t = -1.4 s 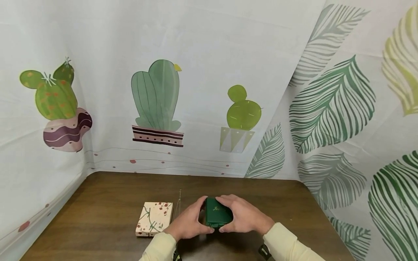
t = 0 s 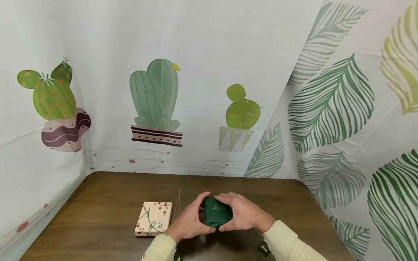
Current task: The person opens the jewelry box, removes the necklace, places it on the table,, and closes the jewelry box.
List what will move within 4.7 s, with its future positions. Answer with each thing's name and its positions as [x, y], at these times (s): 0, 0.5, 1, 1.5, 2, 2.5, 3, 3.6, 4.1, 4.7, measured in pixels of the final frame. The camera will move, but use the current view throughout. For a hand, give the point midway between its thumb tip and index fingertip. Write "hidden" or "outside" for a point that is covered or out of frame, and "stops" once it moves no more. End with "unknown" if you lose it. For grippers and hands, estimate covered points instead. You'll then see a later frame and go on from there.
green jewelry box lid: [218, 211] [217, 210] [219, 209] [222, 208] [226, 208] [231, 209] [235, 209] [238, 210] [240, 211] [243, 212]
left hand: [215, 210] [213, 210] [214, 213] [211, 215] [209, 216] [207, 217] stops
right hand: [218, 213] [217, 213] [219, 212] [222, 210] [227, 210] [232, 211] [236, 211] [239, 212] [242, 213] [245, 214]

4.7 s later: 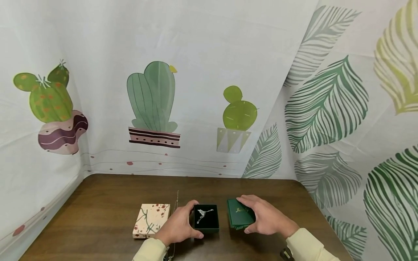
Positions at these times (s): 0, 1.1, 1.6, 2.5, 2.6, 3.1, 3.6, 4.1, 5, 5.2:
green jewelry box lid: [241, 213] [242, 214] [242, 214] [241, 215] [242, 216] [241, 216] [241, 219] [240, 221] [244, 224] [244, 225]
right hand: [243, 215] [244, 215] [243, 216] [243, 217] [243, 217] [243, 218] [243, 220] [242, 224] [244, 227] [244, 227]

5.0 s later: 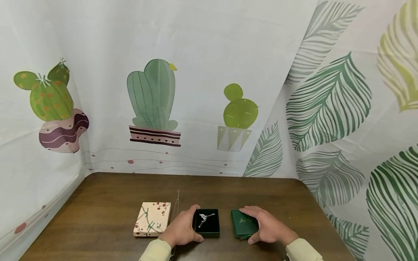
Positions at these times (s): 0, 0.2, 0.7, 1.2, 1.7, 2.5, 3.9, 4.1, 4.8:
right hand: [245, 226] [245, 226] [244, 226] [245, 226] [245, 224] [238, 216] [210, 224] [209, 226] [205, 224]

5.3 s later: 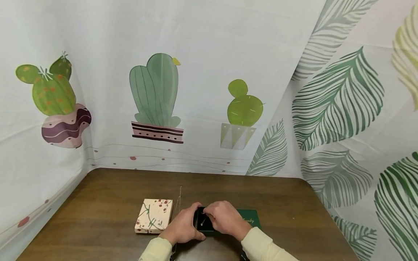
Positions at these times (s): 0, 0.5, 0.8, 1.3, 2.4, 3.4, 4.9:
green jewelry box base: [206, 225] [209, 224] [210, 226] [211, 228] [212, 228] [213, 227] [220, 223]
black foam insert: [204, 220] [204, 220] [209, 218] [210, 214] [208, 218] [210, 217] [218, 208]
silver pendant necklace: [204, 219] [208, 211] [209, 208] [211, 205] [209, 213] [210, 218] [217, 208]
left hand: [206, 223] [206, 223] [206, 222] [206, 221] [207, 221] [208, 221] [205, 208]
right hand: [207, 216] [208, 207] [209, 205] [211, 202] [212, 214] [221, 211] [228, 201]

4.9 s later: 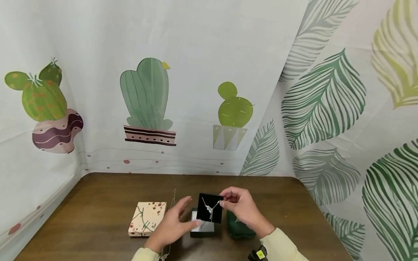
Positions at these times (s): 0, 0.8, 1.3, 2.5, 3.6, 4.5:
black foam insert: [210, 208] [207, 206] [209, 210] [210, 222] [212, 230] [204, 227]
silver pendant necklace: [210, 209] [208, 203] [213, 201] [217, 192] [223, 190] [233, 192]
left hand: [199, 209] [205, 206] [206, 211] [205, 224] [205, 233] [197, 230]
right hand: [221, 201] [212, 210] [213, 201] [218, 188] [226, 179] [241, 168]

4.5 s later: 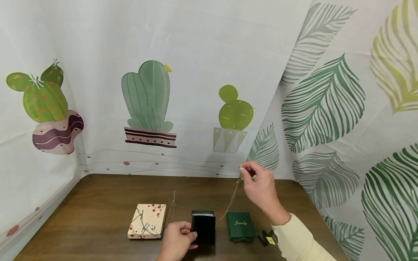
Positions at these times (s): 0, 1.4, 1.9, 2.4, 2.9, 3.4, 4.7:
silver pendant necklace: [233, 194] [232, 199] [233, 202] [229, 200] [222, 174] [220, 212] [220, 225]
right hand: [242, 170] [236, 187] [240, 192] [232, 182] [228, 169] [224, 227] [223, 250]

